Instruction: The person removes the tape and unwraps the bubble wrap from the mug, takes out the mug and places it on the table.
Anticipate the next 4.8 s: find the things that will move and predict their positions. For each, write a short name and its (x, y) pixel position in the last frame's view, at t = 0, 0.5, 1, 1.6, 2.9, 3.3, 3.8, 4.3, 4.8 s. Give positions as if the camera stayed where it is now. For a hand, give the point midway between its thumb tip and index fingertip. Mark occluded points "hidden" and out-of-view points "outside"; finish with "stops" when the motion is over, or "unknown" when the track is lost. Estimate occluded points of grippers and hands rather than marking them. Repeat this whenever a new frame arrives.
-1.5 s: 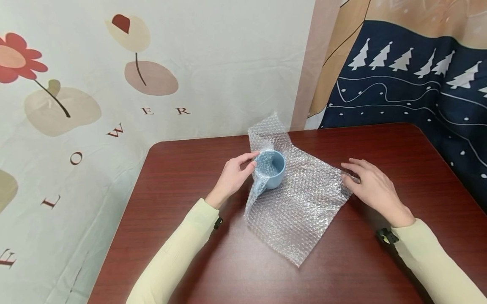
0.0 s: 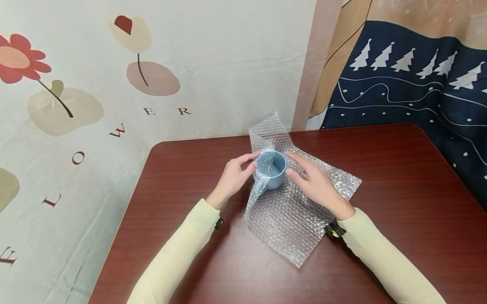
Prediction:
left hand: (251, 158) (251, 158) (252, 157) (254, 163) (255, 174) (249, 172) (235, 165) (222, 160) (209, 157)

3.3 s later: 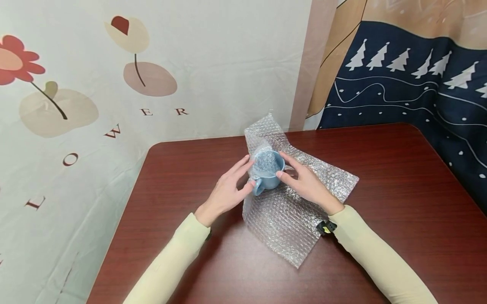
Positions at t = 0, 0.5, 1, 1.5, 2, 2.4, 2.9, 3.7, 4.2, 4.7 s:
clear bubble wrap sheet: (285, 200) (283, 200) (281, 198) (279, 197) (278, 197) stops
left hand: (246, 171) (233, 164) (219, 159) (206, 157) (203, 163) (197, 164) (200, 175) (206, 168) (247, 163) (264, 163)
right hand: (272, 163) (272, 163) (271, 163) (272, 163) (272, 163) (272, 163) (271, 163) (271, 163) (289, 165) (295, 185)

